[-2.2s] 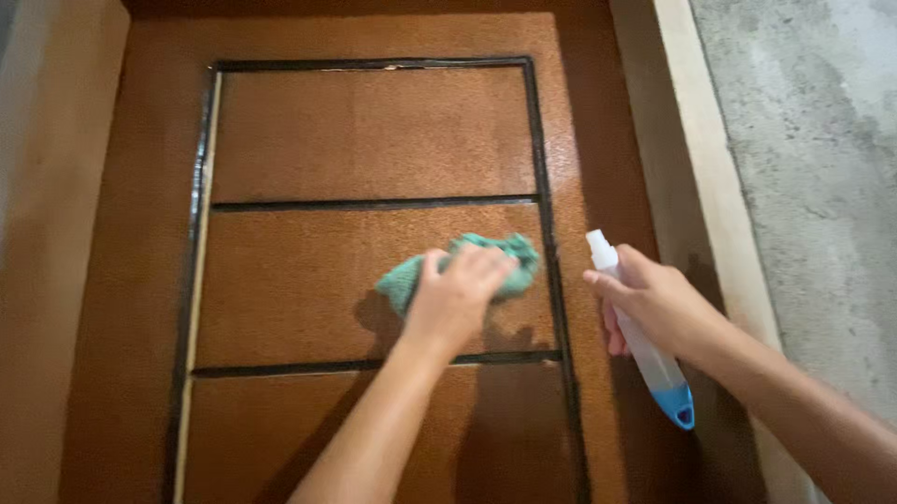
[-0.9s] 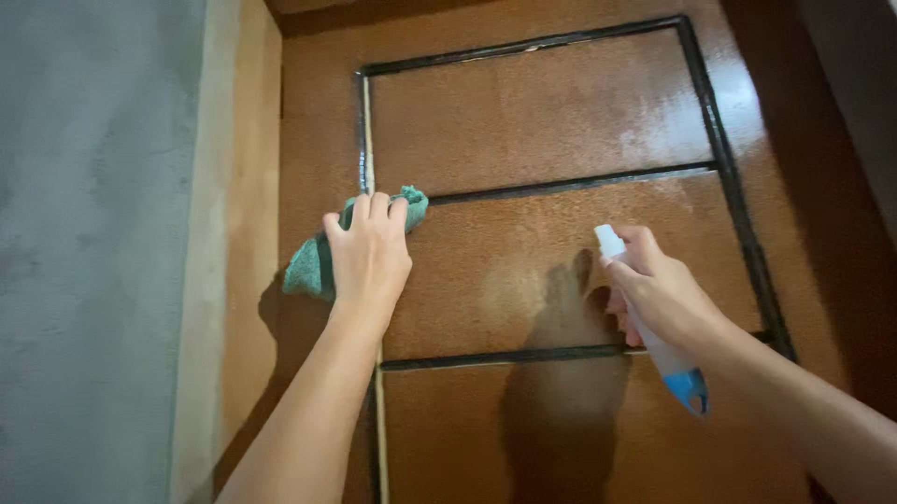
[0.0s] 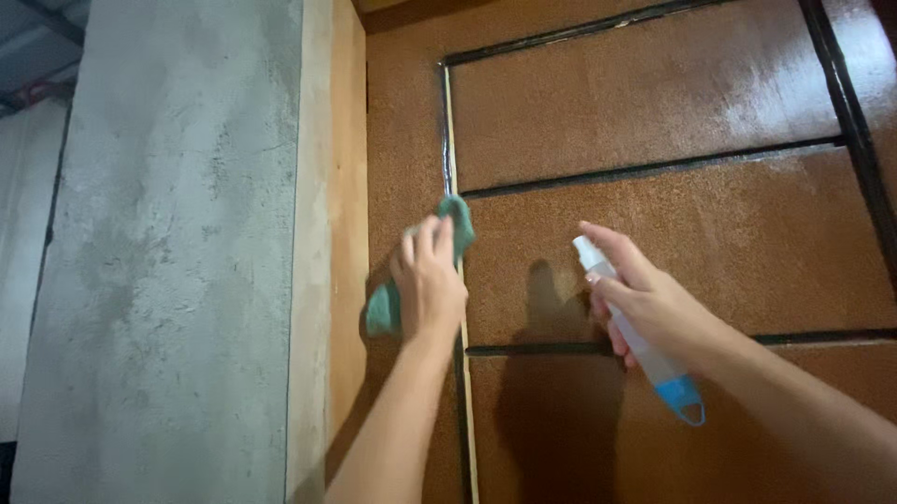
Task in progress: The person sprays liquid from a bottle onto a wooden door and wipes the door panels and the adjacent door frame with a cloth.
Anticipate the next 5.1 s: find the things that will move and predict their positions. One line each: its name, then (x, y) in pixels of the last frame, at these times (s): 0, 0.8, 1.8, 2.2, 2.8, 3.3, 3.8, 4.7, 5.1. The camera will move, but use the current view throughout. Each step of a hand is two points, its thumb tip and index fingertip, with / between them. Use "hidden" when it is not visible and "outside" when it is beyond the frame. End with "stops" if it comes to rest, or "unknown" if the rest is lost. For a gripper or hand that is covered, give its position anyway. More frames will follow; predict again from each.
green cleaning cloth: (418, 266) (381, 295) (384, 215) (393, 318) (387, 256) (413, 355) (404, 346) (393, 417) outside
clear spray bottle with blue base: (639, 330) (562, 326) (504, 295) (524, 331) (550, 324) (553, 328) (555, 330) (539, 419) (541, 426)
left hand: (440, 252)/(445, 215) (401, 285)/(382, 257) (402, 201)/(396, 199) (426, 325)/(394, 308) (406, 250)/(397, 218) (437, 364)/(442, 318) (435, 347)/(409, 308) (423, 436)/(388, 392) outside
right hand: (585, 278)/(584, 228) (515, 268)/(503, 229) (461, 255)/(457, 208) (476, 291)/(473, 239) (506, 291)/(503, 246) (506, 291)/(504, 246) (514, 292)/(513, 249) (494, 387)/(490, 332) (494, 385)/(491, 333)

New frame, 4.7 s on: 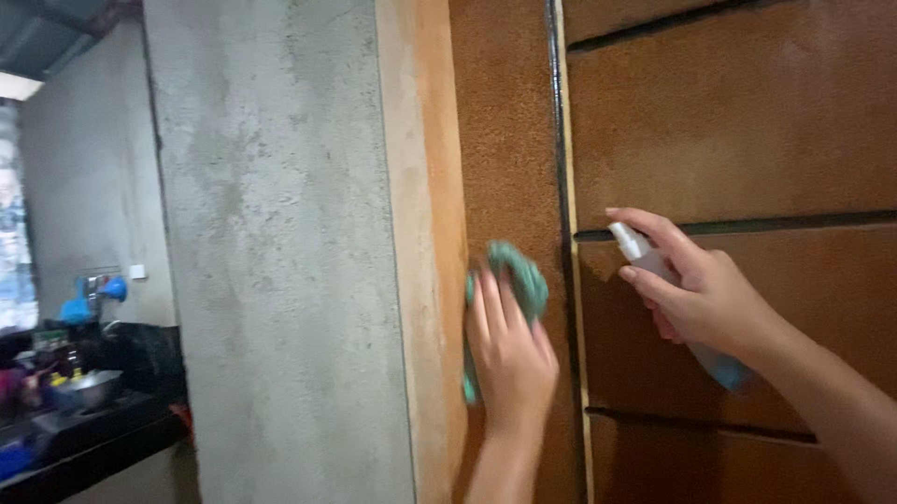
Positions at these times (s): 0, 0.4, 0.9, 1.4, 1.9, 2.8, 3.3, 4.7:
green cleaning cloth: (505, 305) (515, 464) (524, 321) (527, 472) (525, 262) (501, 180) (485, 170) (482, 61)
clear spray bottle with blue base: (677, 307) (681, 313) (681, 314) (667, 311) (701, 301) (738, 223) (609, 126) (669, 58)
left hand: (537, 323)/(498, 281) (543, 466)/(504, 419) (556, 341)/(550, 284) (542, 486)/(542, 440) (551, 278)/(539, 224) (521, 185)/(510, 133) (499, 163)/(485, 121) (497, 62)/(505, 13)
right hand: (622, 272)/(615, 214) (624, 270)/(617, 215) (621, 278)/(608, 219) (615, 274)/(599, 220) (638, 249)/(631, 194) (671, 177)/(674, 98) (570, 76)/(565, 14) (612, 6)/outside

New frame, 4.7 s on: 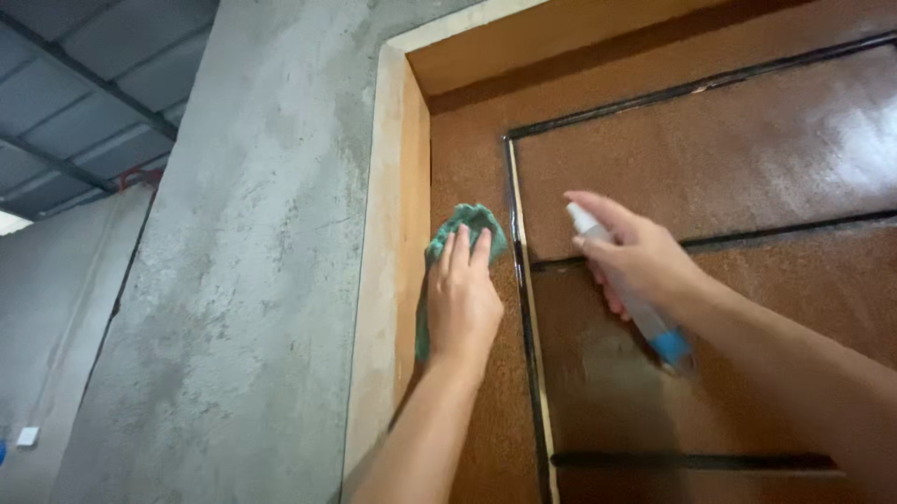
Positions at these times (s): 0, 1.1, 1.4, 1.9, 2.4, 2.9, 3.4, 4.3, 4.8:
green cleaning cloth: (458, 266) (454, 190) (468, 218) (445, 176) (446, 224) (440, 185) (444, 163) (443, 134) (513, 110)
clear spray bottle with blue base: (629, 287) (645, 243) (629, 234) (624, 227) (612, 202) (572, 176) (556, 168) (585, 159) (606, 151)
left hand: (473, 269)/(480, 231) (472, 191)/(474, 155) (495, 219)/(507, 184) (464, 168)/(454, 142) (469, 207)/(452, 180) (451, 163)/(442, 146) (456, 146)/(445, 118) (462, 116)/(460, 99) (538, 102)/(569, 71)
right hand: (574, 242)/(572, 197) (590, 198)/(584, 160) (572, 191)/(571, 154) (567, 188)/(562, 156) (565, 171)/(567, 123) (534, 137)/(529, 88) (524, 124)/(527, 75) (556, 116)/(563, 89) (583, 100)/(588, 67)

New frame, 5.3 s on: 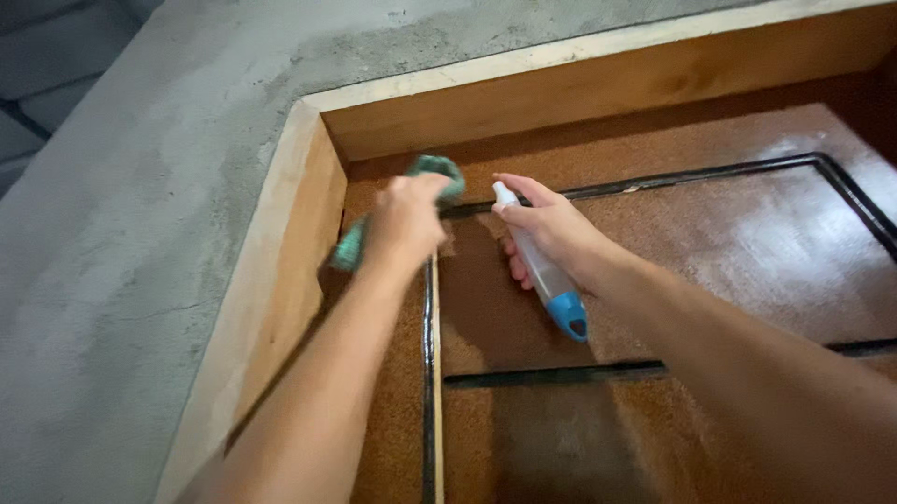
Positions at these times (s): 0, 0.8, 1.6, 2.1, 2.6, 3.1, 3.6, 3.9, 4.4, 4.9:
green cleaning cloth: (398, 211) (400, 226) (398, 253) (443, 240) (432, 375) (445, 350) (544, 308) (543, 334) (500, 329) (660, 314)
clear spray bottle with blue base: (541, 260) (538, 277) (616, 257) (632, 256) (661, 312) (669, 339) (756, 342) (804, 337) outside outside
left hand: (421, 214)/(446, 187) (427, 203)/(419, 177) (438, 233)/(442, 220) (479, 228)/(495, 217) (470, 378)/(493, 327) (468, 358)/(508, 327) (577, 312)/(607, 264) (560, 358)/(627, 320) (551, 334)/(564, 281) (695, 338)/(743, 286)
right hand: (498, 209)/(498, 176) (496, 238)/(490, 195) (582, 211)/(581, 172) (602, 204)/(604, 167) (607, 258)/(598, 212) (622, 278)/(616, 228) (710, 268)/(702, 226) (761, 259)/(760, 212) (827, 328)/(805, 265) outside/(873, 272)

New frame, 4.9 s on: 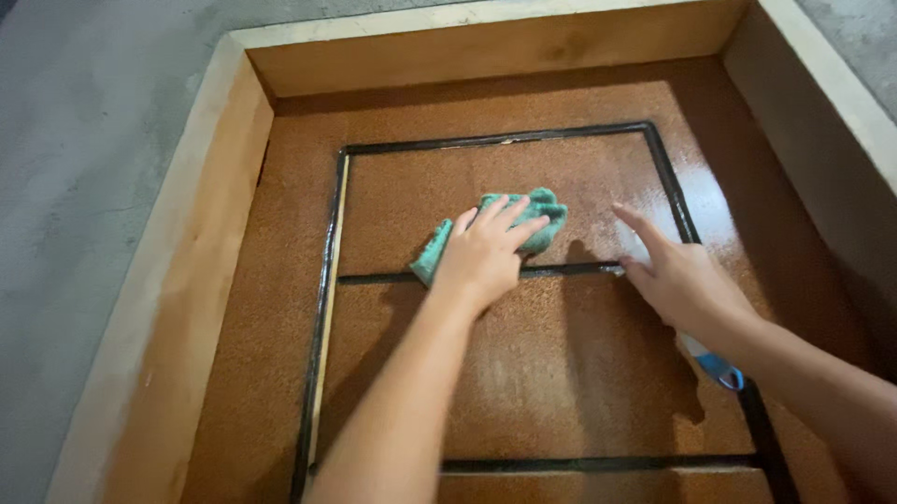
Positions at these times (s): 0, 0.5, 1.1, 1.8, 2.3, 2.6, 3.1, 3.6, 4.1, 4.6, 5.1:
green cleaning cloth: (491, 235) (365, 246) (383, 238) (446, 216) (557, 176) (470, 186) (566, 171) (634, 217) (599, 170) (622, 252) (532, 182)
clear spray bottle with blue base: (684, 319) (672, 281) (611, 233) (675, 232) (708, 222) (711, 203) (753, 196) (748, 205) (750, 212) (751, 220) (751, 220)
left hand: (512, 253)/(545, 217) (401, 248)/(405, 207) (425, 227)/(412, 196) (485, 198)/(465, 173) (593, 183)/(600, 149) (487, 188)/(502, 154) (600, 167)/(598, 142) (677, 225)/(680, 196) (630, 166)/(640, 138) (648, 273)/(681, 245) (544, 181)/(573, 146)
right hand: (618, 261)/(619, 209) (609, 237)/(614, 193) (566, 190)/(566, 150) (631, 191)/(621, 152) (680, 175)/(680, 137) (690, 154)/(693, 122) (723, 149)/(720, 128) (714, 159)/(708, 129) (716, 162)/(710, 136) (728, 166)/(729, 136) (716, 172)/(718, 137)

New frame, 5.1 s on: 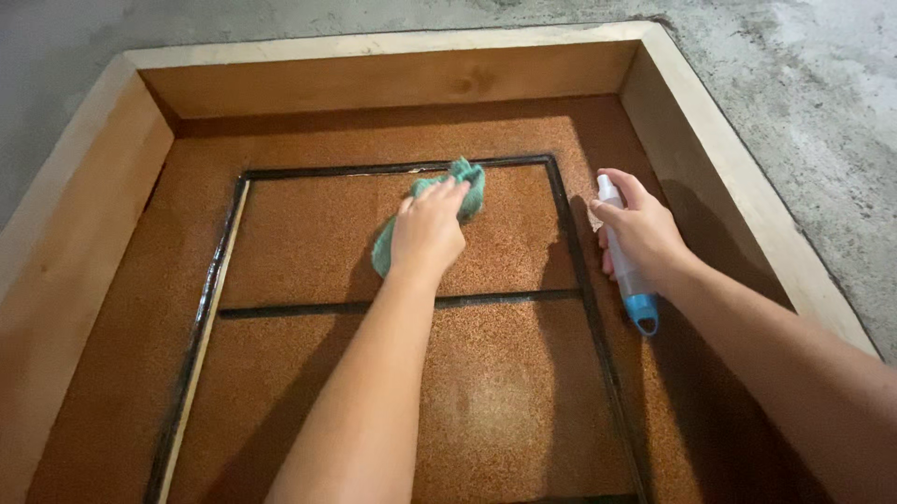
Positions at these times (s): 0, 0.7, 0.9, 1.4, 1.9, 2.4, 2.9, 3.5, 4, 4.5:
green cleaning cloth: (428, 211) (497, 261) (551, 252) (547, 188) (591, 231) (596, 211) (556, 203) (525, 206) (432, 175) (411, 163)
clear spray bottle with blue base: (626, 255) (643, 257) (672, 251) (738, 210) (763, 210) (758, 210) (719, 223) (673, 181) (608, 168) (570, 168)
left hand: (438, 211)/(467, 177) (520, 266)/(544, 236) (577, 246)/(574, 212) (578, 170)/(580, 154) (632, 221)/(630, 213) (629, 227)/(632, 203) (588, 194)/(600, 180) (547, 214)/(561, 172) (453, 165)/(452, 130) (426, 157)/(419, 121)
right hand: (592, 208)/(598, 174) (596, 210)/(595, 181) (615, 205)/(607, 180) (684, 160)/(684, 125) (711, 163)/(681, 144) (709, 161)/(690, 124) (666, 185)/(663, 127) (623, 141)/(621, 96) (573, 130)/(570, 89) (535, 128)/(535, 97)

